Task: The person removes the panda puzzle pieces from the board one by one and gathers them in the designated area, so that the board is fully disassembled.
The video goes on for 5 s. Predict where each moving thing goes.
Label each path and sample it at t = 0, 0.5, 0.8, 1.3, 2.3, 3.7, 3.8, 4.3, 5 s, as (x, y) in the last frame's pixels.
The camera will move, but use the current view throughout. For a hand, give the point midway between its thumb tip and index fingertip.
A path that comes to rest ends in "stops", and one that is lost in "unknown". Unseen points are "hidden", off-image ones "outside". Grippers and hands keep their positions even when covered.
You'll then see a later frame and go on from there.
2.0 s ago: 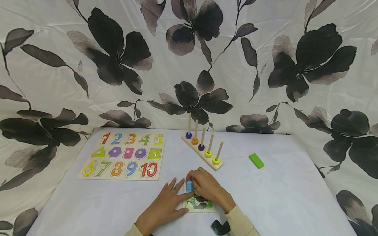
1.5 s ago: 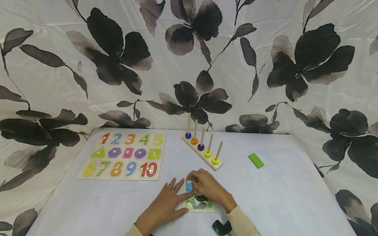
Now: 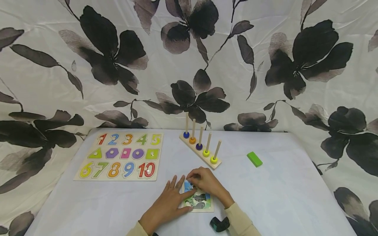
blue sky corner puzzle piece: (188, 184) (197, 182) (209, 180) (227, 181) stops
right hand: (182, 179) (192, 174) (204, 172) (221, 174) (220, 178) (187, 179) (187, 181) (187, 184) (189, 181)

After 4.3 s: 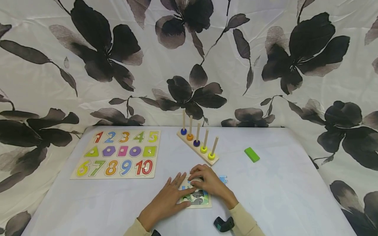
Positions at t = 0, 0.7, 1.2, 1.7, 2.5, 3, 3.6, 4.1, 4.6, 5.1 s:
panda face puzzle piece: (195, 182) (193, 183) (194, 183) (194, 182) (213, 176) (232, 176) (235, 178) stops
right hand: (184, 181) (187, 178) (188, 177) (188, 177) (208, 172) (227, 171) (230, 173) stops

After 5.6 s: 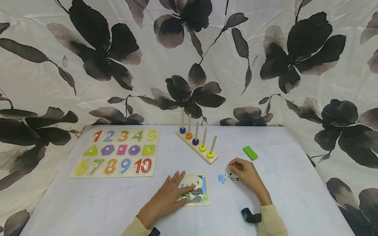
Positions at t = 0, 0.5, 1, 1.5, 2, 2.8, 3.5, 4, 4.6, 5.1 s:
right hand: (222, 166) (196, 174) (193, 179) (193, 179) (193, 177) (194, 178) (195, 177) (195, 181) (195, 180) (199, 174)

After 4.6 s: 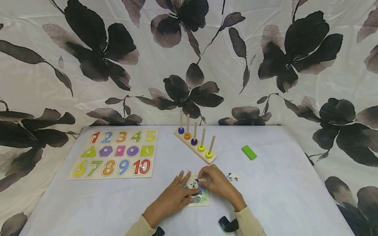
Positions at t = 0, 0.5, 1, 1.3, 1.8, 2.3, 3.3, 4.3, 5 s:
panda ear and sky corner puzzle piece: (201, 180) (202, 177) (217, 176) (232, 174) (246, 175) (245, 177) stops
right hand: (193, 180) (197, 175) (213, 169) (227, 167) (241, 169) (240, 171) (240, 168) (206, 165) (179, 180)

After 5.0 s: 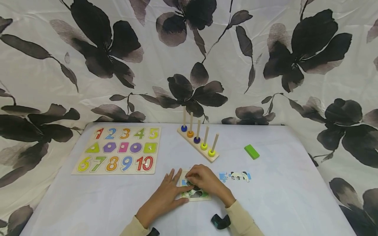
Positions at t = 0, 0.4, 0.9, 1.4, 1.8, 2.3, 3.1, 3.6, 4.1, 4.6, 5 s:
sky and bamboo edge puzzle piece: (185, 184) (185, 183) (185, 184) (185, 184) (185, 183) (185, 183) (186, 183) (196, 180) (221, 176) (228, 186) (226, 187)
right hand: (182, 177) (180, 180) (181, 180) (180, 179) (179, 180) (179, 180) (178, 178) (189, 173) (212, 169) (220, 181) (217, 182)

